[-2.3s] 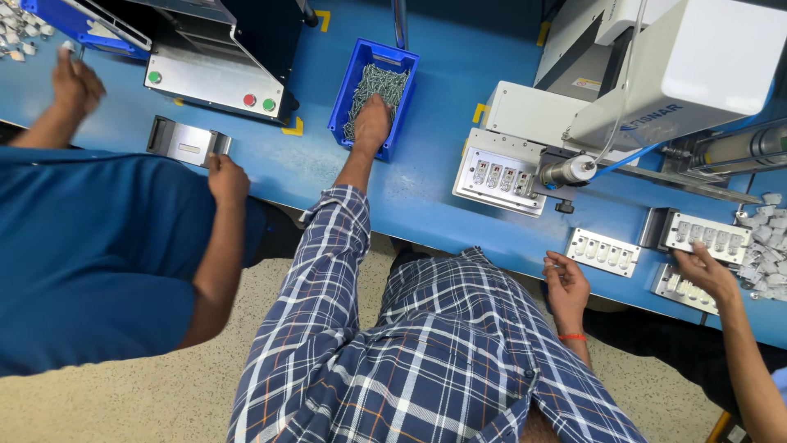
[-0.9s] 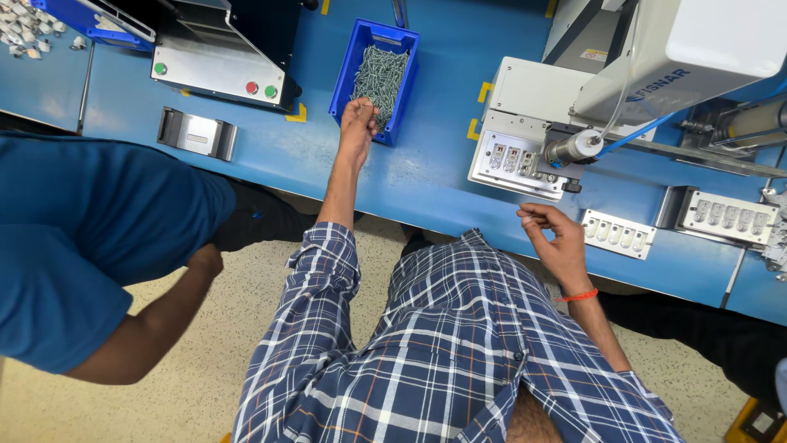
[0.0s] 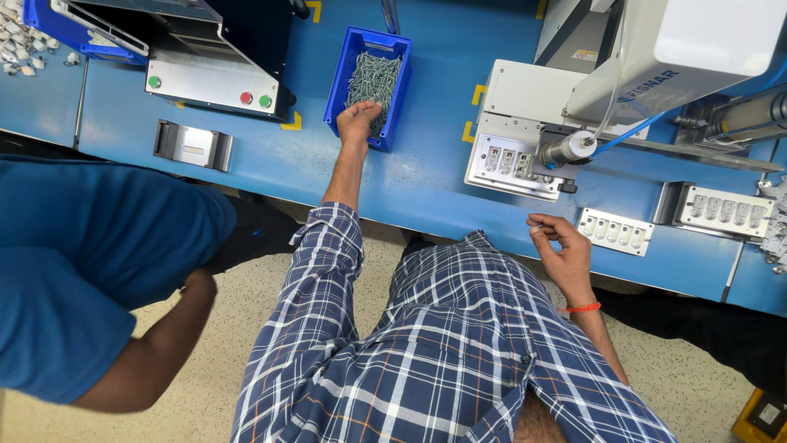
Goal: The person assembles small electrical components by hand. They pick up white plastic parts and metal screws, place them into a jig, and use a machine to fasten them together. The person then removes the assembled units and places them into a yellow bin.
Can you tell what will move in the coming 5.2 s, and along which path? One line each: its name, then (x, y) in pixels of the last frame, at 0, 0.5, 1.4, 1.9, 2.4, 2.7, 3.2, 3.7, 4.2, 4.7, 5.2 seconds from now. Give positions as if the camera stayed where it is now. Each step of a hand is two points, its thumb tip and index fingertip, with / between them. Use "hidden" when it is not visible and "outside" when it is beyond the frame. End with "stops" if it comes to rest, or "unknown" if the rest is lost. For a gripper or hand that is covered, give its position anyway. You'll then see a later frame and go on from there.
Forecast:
small bunch of metal screws: (360, 108) (360, 106) (457, 196) (535, 231) (521, 233) (536, 232) (538, 229) (551, 234) (550, 223) (545, 230) (542, 228)
small metal screw: hidden hidden hidden hidden hidden hidden hidden (570, 236) (619, 202) (608, 197) (600, 193)
left hand: (380, 106)/(374, 104) (379, 108)/(368, 108) (476, 195)/(478, 203) (556, 241)/(555, 228) (523, 234)/(530, 226) (535, 233)/(540, 222) (539, 234)/(540, 219) (554, 241)/(556, 222) (548, 232)/(550, 216) (545, 236)/(547, 223) (542, 234)/(542, 221)
right hand: (532, 229)/(533, 216) (533, 229)/(532, 215) (524, 217)/(531, 198) (612, 234)/(615, 231) (621, 204)/(623, 199) (619, 200)/(621, 197) (618, 201)/(615, 197) (574, 236)/(572, 224) (623, 208)/(629, 203) (607, 206)/(613, 194) (602, 209)/(603, 192)

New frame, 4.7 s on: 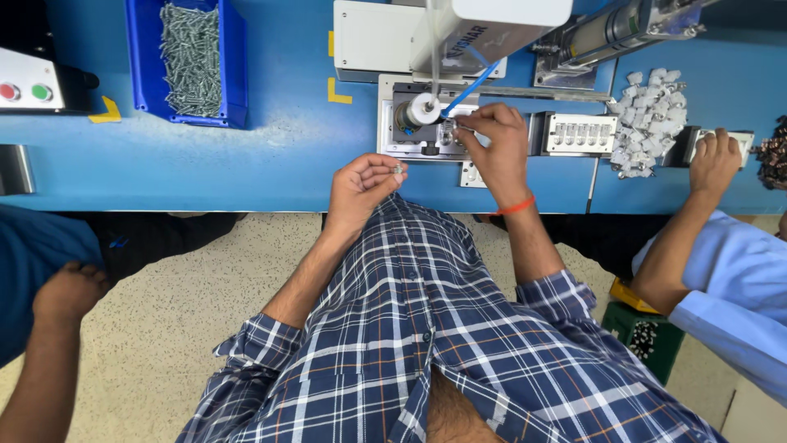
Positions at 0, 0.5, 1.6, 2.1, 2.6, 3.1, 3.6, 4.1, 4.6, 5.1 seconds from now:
small bunch of metal screws: (397, 170) (394, 168) (373, 150) (350, 147) (341, 148) (340, 147) (337, 147) (339, 146) (346, 149) (358, 150)
small metal screw: hidden hidden (382, 149) (389, 126) (392, 123) (389, 120) (405, 122) (405, 122) hidden hidden
left hand: (398, 176)/(398, 162) (395, 175)/(393, 161) (368, 153)/(365, 142) (352, 152)/(351, 137) (340, 154)/(340, 139) (341, 152)/(340, 139) (337, 152)/(338, 139) (340, 151)/(339, 138) (347, 153)/(343, 139) (356, 155)/(354, 142)
right hand: (453, 132)/(456, 117) (450, 137)/(447, 118) (391, 151)/(392, 145) (389, 127)/(392, 123) (396, 129)/(397, 122) (391, 125)/(393, 122) (419, 124)/(420, 108) (415, 120)/(417, 116) (404, 123)/(408, 112) (367, 156)/(366, 149)

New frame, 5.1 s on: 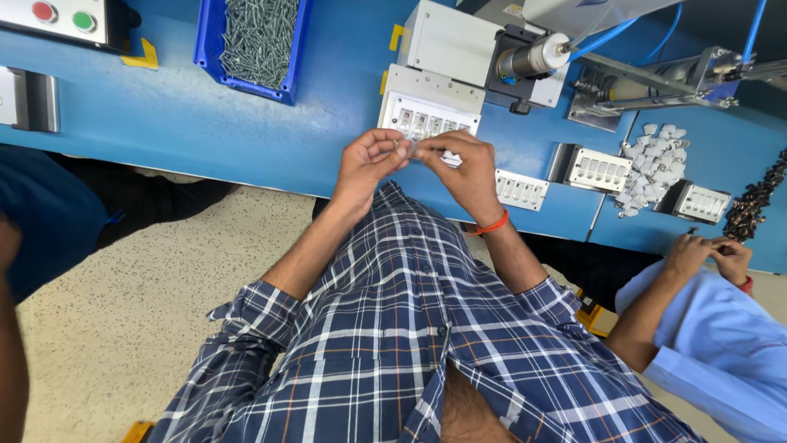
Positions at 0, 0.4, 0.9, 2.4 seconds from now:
small bunch of metal screws: (403, 146) (381, 142) (400, 146) (345, 151)
small metal screw: (412, 149) (429, 119) hidden hidden
small metal screw: hidden hidden (403, 140) (417, 115)
left hand: (401, 150)/(400, 137) (378, 145)/(382, 128) (401, 153)/(402, 137) (341, 147)/(354, 152)
right hand: (419, 155)/(420, 147) (432, 126)/(435, 121) (409, 149)/(405, 135) (417, 138)/(421, 111)

